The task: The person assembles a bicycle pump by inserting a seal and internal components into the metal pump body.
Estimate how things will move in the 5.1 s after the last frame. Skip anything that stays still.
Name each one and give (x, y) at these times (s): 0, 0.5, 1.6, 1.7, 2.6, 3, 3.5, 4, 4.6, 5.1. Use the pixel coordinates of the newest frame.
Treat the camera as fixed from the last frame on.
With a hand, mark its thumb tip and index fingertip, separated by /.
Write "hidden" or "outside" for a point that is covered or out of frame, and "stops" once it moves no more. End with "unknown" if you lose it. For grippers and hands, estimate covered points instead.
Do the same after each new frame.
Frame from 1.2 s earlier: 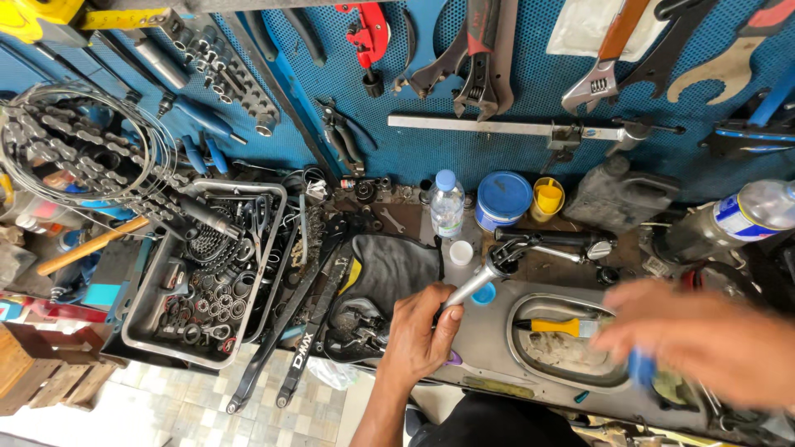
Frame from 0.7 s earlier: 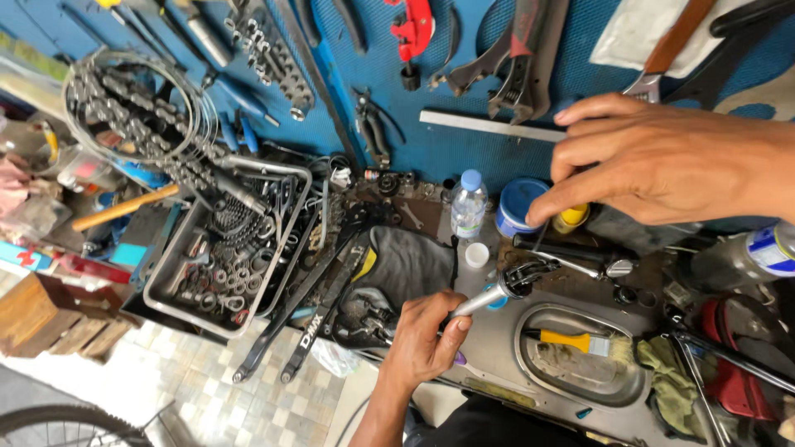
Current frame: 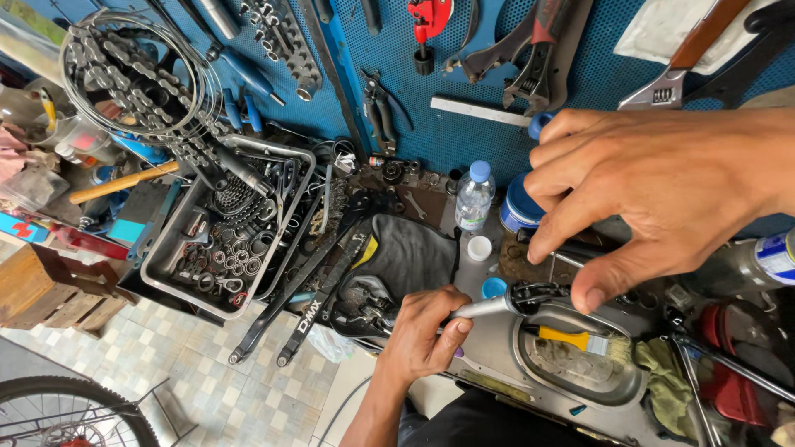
silver and black bicycle pump: (484, 307) (485, 306) (487, 321) (489, 322) (490, 325) (494, 328) (491, 290) (506, 252) (515, 227) (517, 224)
blue T-handle hex key: (542, 127) (538, 150) (564, 225) (572, 234) (591, 265) (604, 274) hidden hidden (593, 300) (593, 300)
left hand: (470, 321)/(465, 313) (469, 322)/(467, 313) (481, 326)/(463, 309) (479, 327)/(466, 310) (486, 339)/(467, 309) (488, 332)/(470, 308) (491, 302)/(475, 290) (502, 266)/(487, 261) (512, 248)/(497, 240) (512, 250)/(496, 234)
right hand: (593, 307)/(543, 255) (580, 317)/(544, 273) (607, 340)/(623, 318) (615, 352)/(635, 320) (607, 356)/(623, 350) (606, 376)/(617, 371) (594, 278)/(596, 302) (573, 284)/(558, 278) (482, 258)/(484, 246) (480, 252)/(484, 240)

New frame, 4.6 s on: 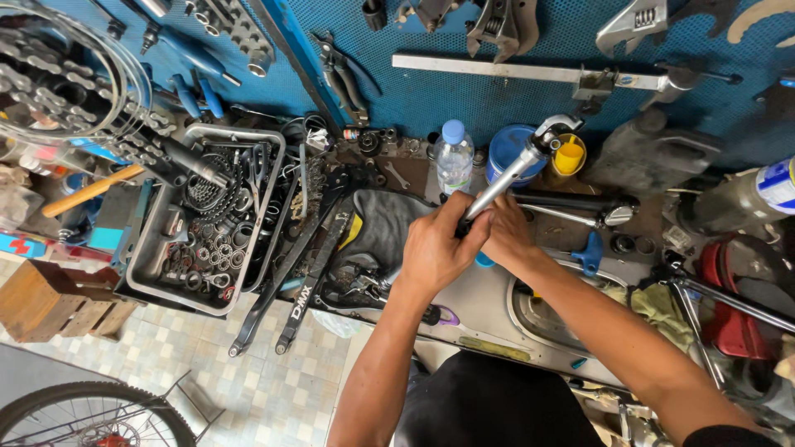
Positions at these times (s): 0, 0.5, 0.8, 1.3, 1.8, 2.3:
right hand: (470, 224)/(471, 210) (467, 218)/(470, 205) (466, 219)/(469, 205) (568, 199)/(539, 172) (578, 172)/(527, 160) (562, 205)/(547, 176)

